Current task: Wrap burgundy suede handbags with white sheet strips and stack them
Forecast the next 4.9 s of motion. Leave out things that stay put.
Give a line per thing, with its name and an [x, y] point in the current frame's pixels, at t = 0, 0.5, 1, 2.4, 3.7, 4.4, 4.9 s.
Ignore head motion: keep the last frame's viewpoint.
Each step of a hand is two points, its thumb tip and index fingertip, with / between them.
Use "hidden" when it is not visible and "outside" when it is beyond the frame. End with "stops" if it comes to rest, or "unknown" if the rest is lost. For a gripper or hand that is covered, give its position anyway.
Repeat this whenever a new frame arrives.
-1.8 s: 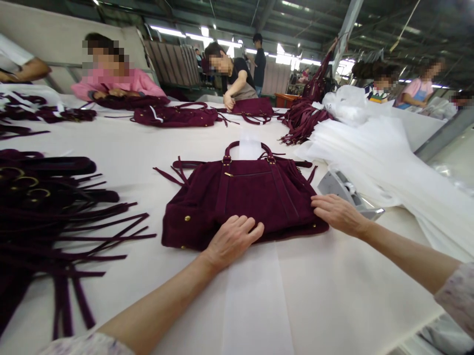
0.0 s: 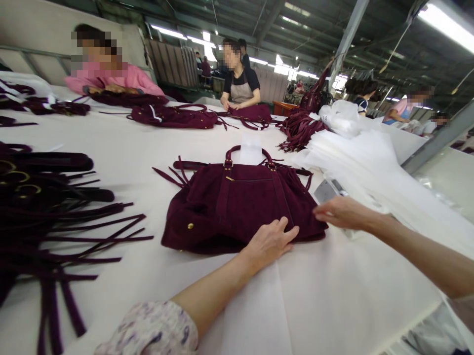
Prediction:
burgundy suede handbag: [245, 205] [246, 206] [247, 211] [261, 214] [262, 218] [262, 219] [258, 217]
left hand: [291, 249]/[299, 229] [290, 247]/[297, 234] [281, 256]/[292, 242] [175, 254]/[169, 225] [181, 238]/[171, 243] [202, 280]/[212, 268] [180, 278]/[181, 278]
right hand: [314, 212]/[306, 209] [293, 223]/[290, 205] [282, 217]/[278, 196] [253, 231]/[247, 209] [251, 243]/[244, 219] stops

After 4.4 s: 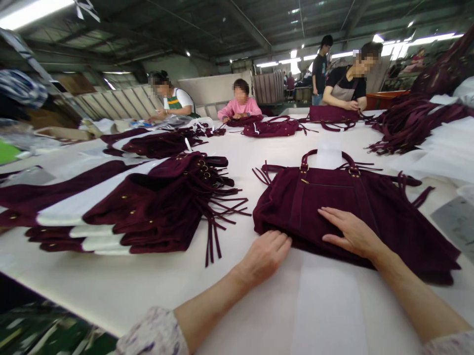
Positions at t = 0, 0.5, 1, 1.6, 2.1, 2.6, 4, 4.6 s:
left hand: [281, 246]/[289, 242] [267, 239]/[267, 239] [271, 229]/[274, 231] [275, 222]/[268, 227] [324, 217]/[326, 198] [308, 224]/[312, 211] [261, 226]/[258, 223] [254, 226]/[259, 225]
right hand: [324, 236]/[318, 211] [323, 237]/[317, 213] [324, 238]/[319, 212] [328, 240]/[301, 234] [326, 243]/[300, 239] [325, 240]/[301, 233] [327, 244]/[301, 237] [323, 244]/[299, 240]

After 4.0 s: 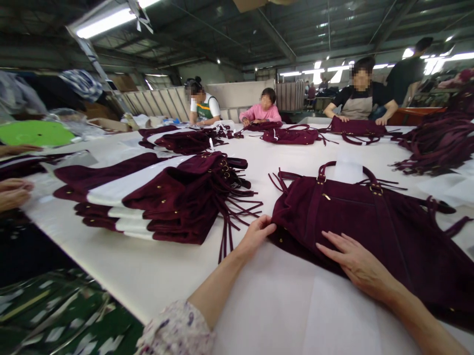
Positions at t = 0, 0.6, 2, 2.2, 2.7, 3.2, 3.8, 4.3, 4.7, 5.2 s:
burgundy suede handbag: [354, 230] [357, 231] [356, 223] [346, 216] [339, 212] [340, 212] [343, 221] stops
white sheet strip: [341, 316] [341, 316] [341, 316] [341, 316] [341, 316] [341, 316] [341, 316] [345, 221] [348, 168] [341, 218]
left hand: [277, 229]/[274, 226] [270, 229]/[275, 228] [343, 213]/[351, 197] [324, 222]/[328, 213] [356, 235]/[360, 226] [361, 246]/[359, 228] [351, 258]/[354, 233] [347, 249]/[353, 242] [355, 264]/[354, 242] [348, 259]/[346, 246]
right hand: [344, 260]/[317, 247] [340, 258]/[315, 250] [337, 255]/[314, 245] [334, 250]/[316, 243] [355, 255]/[346, 254] [356, 261]/[354, 234] [351, 213]/[344, 210] unknown

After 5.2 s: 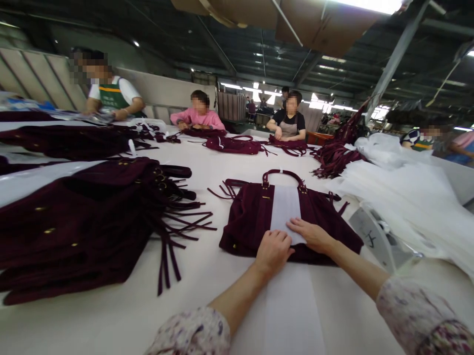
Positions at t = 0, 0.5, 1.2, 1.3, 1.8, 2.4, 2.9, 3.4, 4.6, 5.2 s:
white sheet strip: [286, 219] [288, 225] [293, 238] [293, 237] [296, 245] [298, 255] [297, 245] [299, 256] [292, 232] [292, 230]
left hand: [294, 253]/[291, 242] [289, 245]/[288, 246] [289, 246]/[288, 249] [289, 247]/[288, 251] [291, 251]/[289, 255] [292, 254]/[291, 258] [280, 274]/[293, 264] [284, 263]/[284, 266] [280, 246]/[278, 239] [280, 245]/[277, 236]
right hand: [305, 237]/[286, 225] [307, 242]/[287, 230] [314, 286]/[297, 279] [309, 281]/[297, 278] [319, 280]/[307, 273] [315, 280]/[309, 282] [316, 268]/[313, 265] [319, 271]/[313, 268] [305, 248]/[301, 240] [300, 244]/[287, 235]

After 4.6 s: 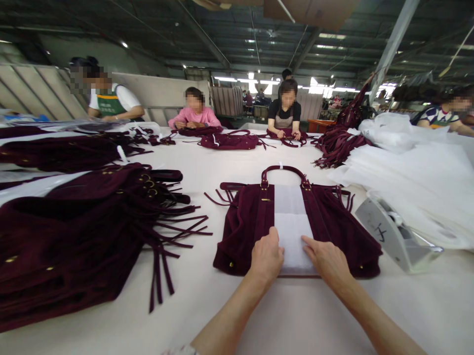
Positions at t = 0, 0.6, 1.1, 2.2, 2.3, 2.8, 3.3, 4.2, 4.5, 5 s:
white sheet strip: [293, 232] [292, 230] [293, 211] [294, 213] [296, 214] [291, 218] stops
piece of clear tape: hidden hidden hidden [425, 229] [432, 235] [363, 256] [300, 213] stops
left hand: [279, 249]/[277, 241] [280, 247]/[277, 236] [299, 231]/[299, 218] [305, 231]/[304, 220] [305, 230]/[304, 221] [305, 237]/[305, 225] [306, 240]/[303, 229] [307, 240]/[307, 234] stops
right hand: [307, 247]/[303, 239] [302, 243]/[287, 234] [304, 225]/[292, 222] [426, 225]/[433, 233] [435, 236]/[441, 244] [370, 257]/[369, 261] [301, 206]/[301, 208] [299, 206]/[300, 209] [299, 207]/[302, 206] [301, 215]/[303, 204]

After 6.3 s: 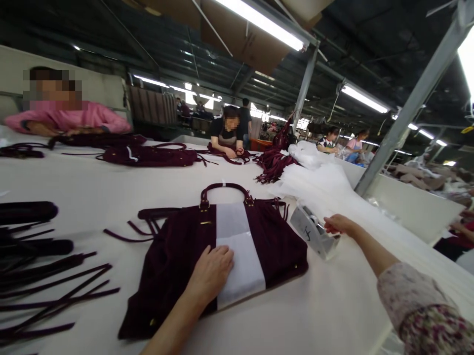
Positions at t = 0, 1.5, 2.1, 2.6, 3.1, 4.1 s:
white sheet strip: [238, 249] [218, 229] [218, 229] [235, 264] [241, 262] [237, 259]
piece of clear tape: [324, 224] hidden hidden [218, 252] [220, 247] [219, 248]

